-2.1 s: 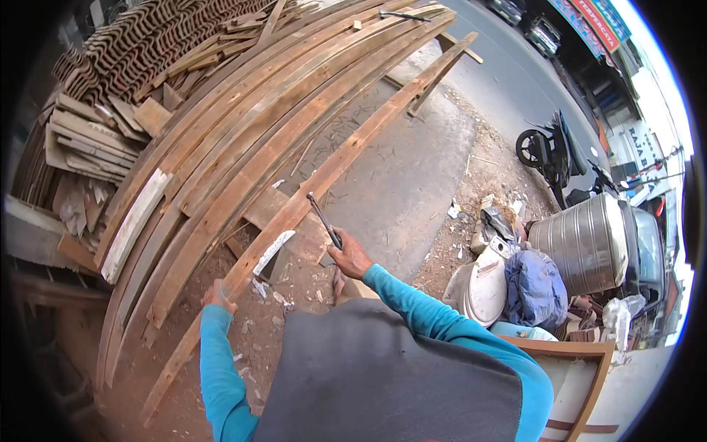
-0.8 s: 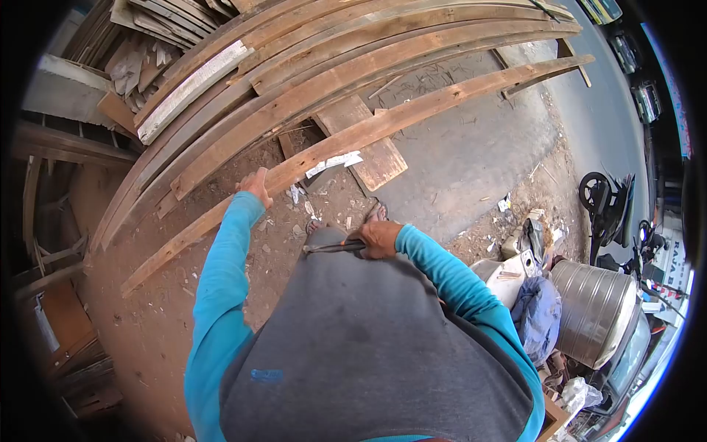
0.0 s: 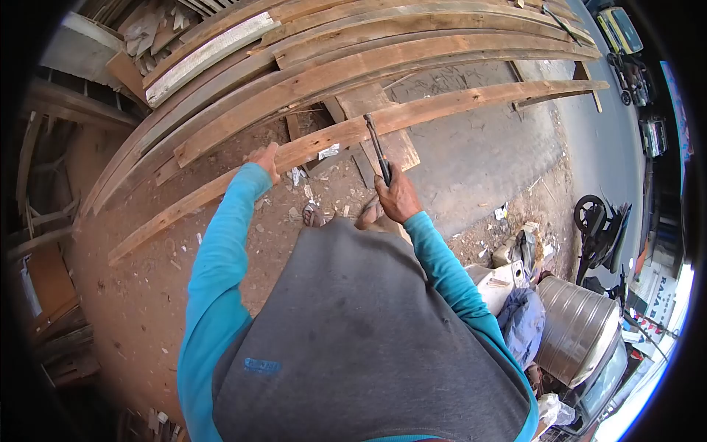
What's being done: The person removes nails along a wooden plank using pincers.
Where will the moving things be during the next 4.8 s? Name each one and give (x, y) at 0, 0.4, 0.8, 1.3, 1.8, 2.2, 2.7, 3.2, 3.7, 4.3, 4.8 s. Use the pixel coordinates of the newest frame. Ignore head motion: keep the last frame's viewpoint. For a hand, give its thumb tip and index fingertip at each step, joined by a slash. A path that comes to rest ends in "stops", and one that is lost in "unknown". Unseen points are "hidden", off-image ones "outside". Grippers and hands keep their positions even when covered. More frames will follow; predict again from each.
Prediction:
metal pincers: (378, 150) (381, 140) (371, 137) (359, 151) (354, 159) (343, 185) (361, 178) (371, 170) (376, 163) (401, 144) (426, 153)
long wooden plank: (381, 122) (376, 120) (369, 122) (369, 124) (365, 123) (358, 125) (367, 120) (376, 117) (384, 116) (385, 122) (381, 118)
right hand: (377, 185)/(382, 171) (374, 174)/(386, 163) (359, 178)/(378, 162) (348, 191)/(366, 175) (343, 200)/(363, 190) (344, 218)/(357, 208) (361, 196)/(358, 185) (378, 185)/(371, 177) (384, 175)/(376, 176) (421, 151)/(425, 150) (439, 175)/(424, 158)

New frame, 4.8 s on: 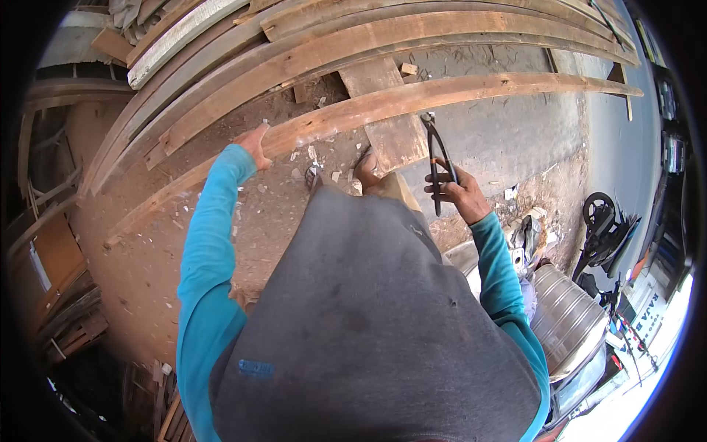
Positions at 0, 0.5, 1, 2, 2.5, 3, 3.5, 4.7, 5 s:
metal pincers: (439, 157) (347, 180) (354, 174) (365, 154) (397, 160) (331, 185) (334, 176) (395, 173) (399, 167)
long wooden plank: (392, 102) (380, 107) (384, 105) (381, 96) (373, 94) (373, 107) (383, 108) (394, 108) (394, 107)
left hand: (265, 164)/(263, 129) (264, 164)/(264, 133) (267, 164)/(265, 134) (261, 156)/(271, 127) (250, 161)/(247, 127) (241, 165)/(245, 137) (246, 171)/(245, 140) (313, 137)/(321, 113) (313, 136)/(320, 111)
right hand: (448, 187)/(436, 161) (358, 205)/(345, 183) (358, 188)/(352, 193) (372, 177)/(377, 168) (402, 187)/(396, 161) (341, 209)/(332, 188) (341, 201)/(336, 196) (404, 200)/(394, 177) (410, 191)/(402, 165)

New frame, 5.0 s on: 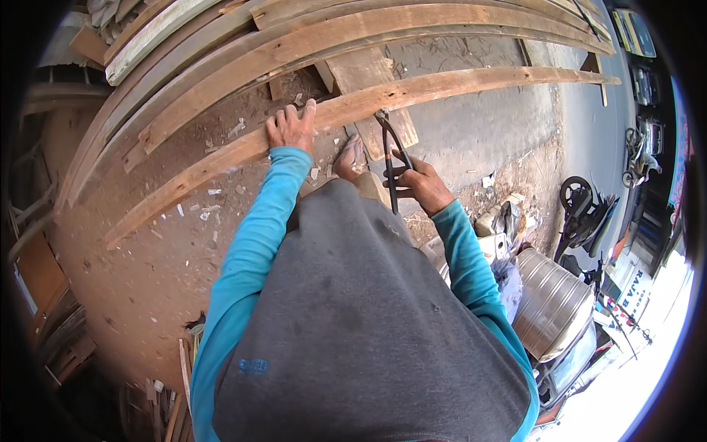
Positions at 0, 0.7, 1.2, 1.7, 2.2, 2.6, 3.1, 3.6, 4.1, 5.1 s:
metal pincers: (393, 155) (412, 122) (342, 155) (324, 177) (323, 174) (350, 148) (412, 108) (391, 146) (301, 186) (392, 136)
long wooden plank: (384, 96) (379, 82) (369, 85) (363, 100) (362, 102) (372, 99) (367, 93) (366, 92) (338, 104) (355, 91)
left hand: (302, 128)/(310, 102) (298, 128)/(296, 91) (202, 174)/(197, 148) (204, 181)/(197, 156) (208, 181)/(197, 155) (206, 187)/(198, 154) (198, 173)/(198, 149) (197, 173)/(198, 151) (205, 182)/(198, 153) (182, 185)/(170, 148)
right hand: (407, 177)/(395, 153) (400, 153)/(398, 138) (358, 178)/(341, 158) (337, 195)/(325, 181) (332, 192)/(322, 189) (367, 168)/(366, 166) (439, 119)/(429, 110) (404, 174)/(392, 151) (310, 207)/(304, 190) (383, 159)/(387, 137)

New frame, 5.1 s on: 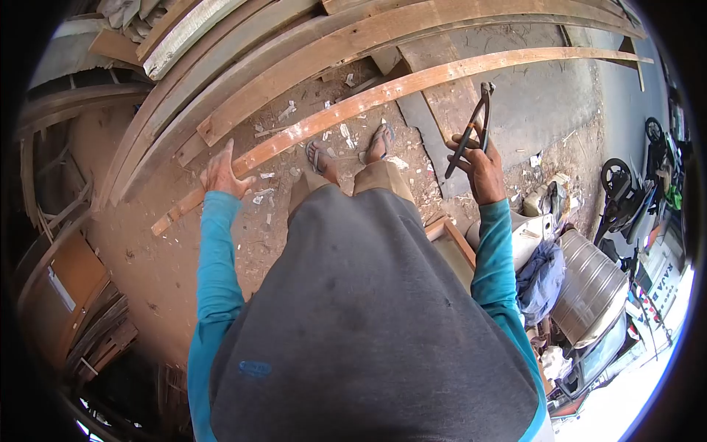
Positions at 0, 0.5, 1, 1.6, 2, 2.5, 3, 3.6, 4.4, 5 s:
metal pincers: (475, 127) (401, 166) (400, 171) (401, 164) (471, 137) (423, 149) (430, 148) (422, 158) (468, 131) (398, 168)
long wooden plank: (429, 77) (437, 87) (412, 98) (419, 97) (441, 80) (439, 77) (452, 81) (437, 90) (437, 80) (437, 88)
left hand: (250, 176)/(234, 138) (263, 179)/(257, 155) (267, 176)/(259, 155) (264, 175)/(258, 151) (268, 166)/(262, 148) (302, 154)/(288, 110) (261, 173)/(259, 143) (268, 177)/(262, 145) (260, 167)/(259, 141) (266, 177)/(261, 147)
right hand: (469, 150)/(468, 126) (417, 198)/(401, 170) (414, 193)/(400, 172) (400, 186)/(403, 175) (459, 163)/(460, 148) (434, 170)/(420, 150) (432, 165)/(422, 151) (436, 174)/(422, 163) (458, 154)/(457, 139) (412, 185)/(397, 169)

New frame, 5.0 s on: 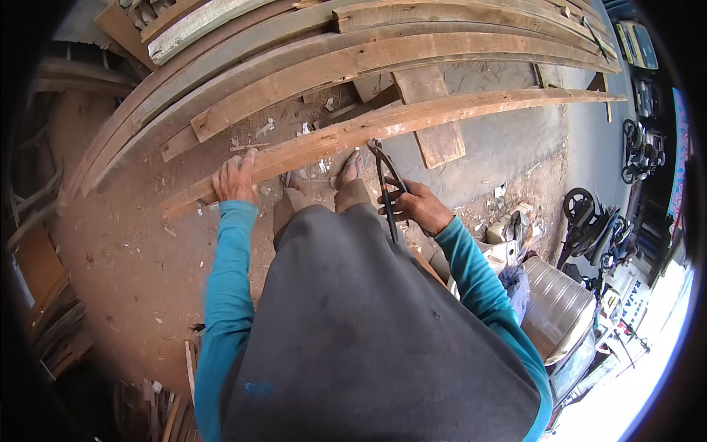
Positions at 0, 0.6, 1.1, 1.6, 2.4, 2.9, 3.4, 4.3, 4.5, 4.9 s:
metal pincers: (388, 182) (384, 170) (385, 179) (363, 193) (453, 162) (374, 184) (372, 184) (435, 157) (376, 163) (340, 167)
long wooden plank: (426, 113) (422, 107) (424, 113) (420, 116) (428, 107) (426, 108) (423, 110) (426, 101) (425, 100) (412, 101)
left hand: (252, 184)/(253, 151) (246, 175)/(248, 147) (252, 182)/(253, 152) (253, 183)/(250, 153) (249, 173)/(249, 149) (279, 162)/(281, 133) (281, 163)/(281, 135) (275, 155)/(273, 126) (274, 156)/(270, 122) (212, 186)/(199, 155)
right hand: (401, 198)/(386, 184) (384, 191)/(384, 182) (404, 198)/(386, 177) (379, 205)/(362, 192) (444, 177)/(441, 159) (389, 199)/(370, 181) (387, 190)/(364, 180) (436, 170)/(430, 150) (383, 182)/(374, 164) (344, 187)/(336, 173)

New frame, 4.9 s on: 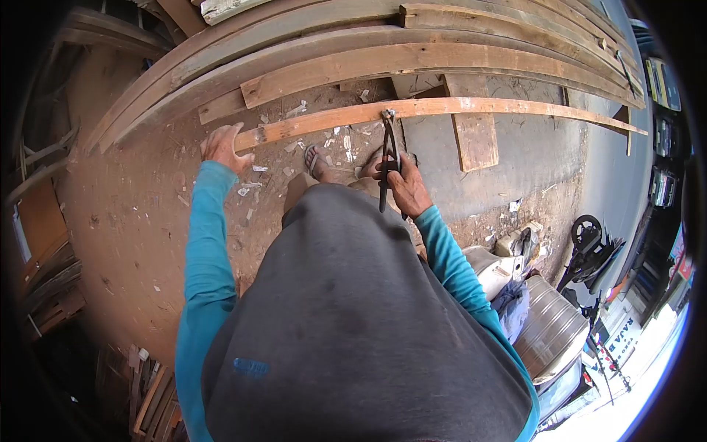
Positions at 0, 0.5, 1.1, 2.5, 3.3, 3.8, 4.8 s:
metal pincers: (389, 155) (316, 185) (317, 180) (441, 173) (311, 175) (310, 182) (398, 169)
long wooden plank: (462, 105) (439, 111) (422, 113) (454, 105) (404, 101) (387, 102) (466, 107)
left hand: (250, 155)/(242, 122) (241, 159)/(238, 136) (241, 162)/(236, 139) (222, 145)/(221, 135) (235, 158)/(232, 138) (231, 161)/(226, 138) (233, 159)/(233, 137)
right hand: (391, 174)/(383, 160) (323, 190)/(312, 189) (317, 197)/(321, 200) (446, 184)/(438, 164) (311, 186)/(321, 184) (314, 192)/(322, 194) (388, 187)/(392, 173)

